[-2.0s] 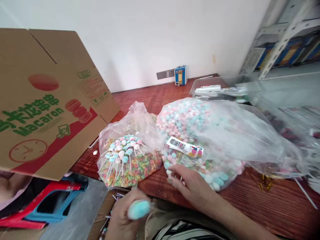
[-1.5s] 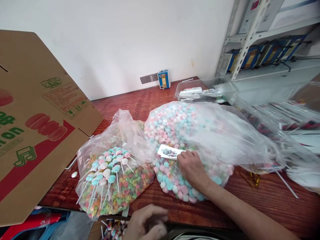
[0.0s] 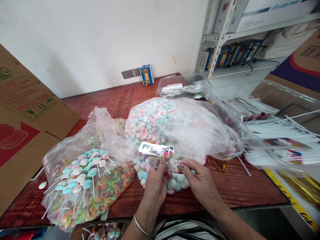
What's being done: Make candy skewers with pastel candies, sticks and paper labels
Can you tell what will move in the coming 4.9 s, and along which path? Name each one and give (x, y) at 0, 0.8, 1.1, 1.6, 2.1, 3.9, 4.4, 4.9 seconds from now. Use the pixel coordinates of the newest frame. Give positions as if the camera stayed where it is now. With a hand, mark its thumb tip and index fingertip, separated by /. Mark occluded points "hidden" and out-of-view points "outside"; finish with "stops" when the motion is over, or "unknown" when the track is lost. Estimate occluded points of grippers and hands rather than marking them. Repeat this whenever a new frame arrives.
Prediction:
clear printed candy wrapper: (165, 164) (164, 165) (165, 165) (163, 166) (162, 164) (112, 170) (127, 167) (128, 167)
pastel candy skewer with blue top and white base: hidden hidden hidden hidden hidden (153, 168) (165, 170) (165, 169)
left hand: (164, 158)/(164, 159) (162, 159)/(161, 158) (163, 159)/(161, 158) (163, 161)/(163, 161) (158, 161)/(160, 161) (113, 164)/(116, 168) (128, 163)/(131, 165) (129, 162)/(131, 164)
right hand: (180, 166)/(185, 177) (173, 176)/(166, 172) (177, 172)/(174, 179) (174, 179)/(168, 170) (170, 183)/(165, 170) (175, 185)/(172, 184) (186, 186)/(185, 194) (187, 188)/(183, 184)

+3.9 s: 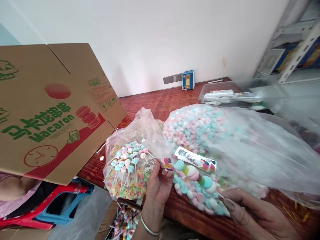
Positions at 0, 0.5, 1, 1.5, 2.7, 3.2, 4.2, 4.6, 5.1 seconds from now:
clear printed candy wrapper: (159, 165) (171, 166) (172, 166) (152, 168) (119, 186) (161, 167) (212, 168) (211, 168) (214, 168)
pastel candy skewer with blue top and white base: (196, 177) (211, 185) (210, 183) (192, 166) hidden hidden hidden hidden hidden
pastel candy skewer with pink ends: hidden hidden hidden hidden (141, 150) (205, 173) (257, 194) (256, 201) (243, 201)
left hand: (157, 159)/(159, 163) (171, 162)/(173, 165) (173, 163)/(173, 165) (146, 163)/(145, 165) (116, 182)/(122, 186) (160, 160)/(160, 163) (210, 162)/(206, 163) (216, 165)/(212, 166) (221, 163)/(220, 163)
right hand: (225, 206)/(219, 203) (242, 215)/(237, 223) (240, 217)/(235, 210) (218, 190)/(213, 185) (139, 142)/(138, 146) (236, 195)/(231, 194) outside/(300, 228) outside/(300, 236) (280, 236)/outside

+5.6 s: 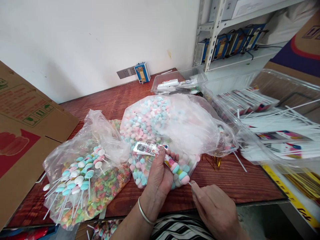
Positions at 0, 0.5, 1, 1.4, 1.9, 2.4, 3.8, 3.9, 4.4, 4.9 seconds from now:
clear printed candy wrapper: (160, 154) (163, 156) (163, 154) (165, 155) (169, 157) (170, 158) (172, 148) (170, 148) (174, 149) (174, 150)
pastel candy skewer with pink ends: (177, 169) (176, 167) (173, 162) (173, 164) (171, 160) (171, 158) (171, 147) (169, 146) (174, 149) (174, 150)
left hand: (163, 147)/(165, 150) (161, 147)/(168, 151) (160, 146)/(165, 143) (160, 143)/(164, 148) (163, 145)/(169, 149) (164, 143)/(166, 141) (176, 154)/(178, 149) (175, 152)/(176, 149) (180, 158)/(183, 155) (181, 161)/(182, 162)
right hand: (196, 193)/(188, 184) (192, 178)/(190, 191) (188, 181)/(186, 190) (188, 185)/(184, 178) (188, 173)/(184, 183) (185, 173)/(184, 184) (184, 168)/(184, 176) (183, 169)/(182, 177) (184, 161)/(183, 168) (184, 166)/(180, 168)

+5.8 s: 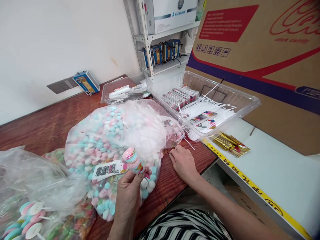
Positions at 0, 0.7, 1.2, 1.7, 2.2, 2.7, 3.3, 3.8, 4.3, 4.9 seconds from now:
clear printed candy wrapper: (134, 162) (134, 159) (154, 164) (159, 158) (164, 158) (163, 156) (159, 153) (163, 152) (157, 149) (163, 174)
pastel candy skewer with pink ends: (134, 162) (134, 159) (152, 165) (158, 160) (162, 159) (162, 157) (159, 154) (162, 153) (157, 151) (163, 177)
gold twist tie: hidden (169, 154) (173, 154) (152, 166) (155, 163) (154, 160) (154, 163) (156, 164) (156, 164) hidden
left hand: (144, 171)/(143, 168) (133, 170)/(135, 166) (142, 171)/(147, 171) (148, 168)/(150, 162) (152, 170)/(152, 164) (152, 170)/(155, 163) (154, 164)/(155, 163) (157, 167)/(158, 161) (156, 166)/(159, 161) (143, 189)/(173, 185)
right hand: (171, 154)/(171, 156) (176, 155)/(173, 159) (177, 158)/(177, 163) (155, 169)/(156, 173) (158, 169)/(156, 172) (156, 167)/(156, 171) (158, 166)/(158, 169) (161, 166)/(161, 170) (160, 163)/(159, 170) (176, 183)/(173, 190)

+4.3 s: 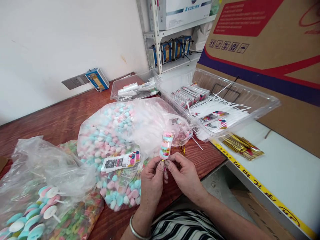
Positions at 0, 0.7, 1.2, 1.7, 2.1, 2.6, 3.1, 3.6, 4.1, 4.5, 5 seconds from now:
clear printed candy wrapper: (166, 147) (173, 171) (171, 168) (163, 171) outside hidden hidden hidden hidden hidden hidden
pastel candy skewer with pink ends: (166, 149) (173, 173) (171, 170) (164, 173) outside hidden hidden hidden hidden hidden hidden
clear printed candy wrapper: hidden hidden hidden hidden (123, 180) (123, 180) (128, 170) (128, 169) (118, 164) (110, 177) (125, 174)
left hand: (164, 162)/(166, 159) (154, 183)/(182, 182) unknown
right hand: (168, 160)/(167, 167) (186, 180)/(183, 187) (182, 185)/(180, 188) (163, 192)/(165, 196) (118, 230)/(123, 230) (138, 170)/(133, 158) unknown

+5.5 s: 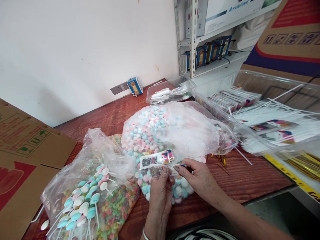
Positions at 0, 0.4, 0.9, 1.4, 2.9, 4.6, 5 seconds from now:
clear printed candy wrapper: (165, 171) (160, 170) (160, 174) (161, 174) hidden (119, 176) (123, 175)
pastel candy skewer with white ends: hidden hidden hidden hidden (68, 219) (150, 190) (161, 177)
left hand: (165, 167)/(162, 166) (158, 166)/(159, 167) stops
right hand: (176, 166)/(182, 176) (178, 174)/(174, 166) (175, 172)/(171, 180) (169, 182)/(165, 173) (65, 206)/(69, 214) (169, 200)/(167, 205) (183, 192)/(176, 188)

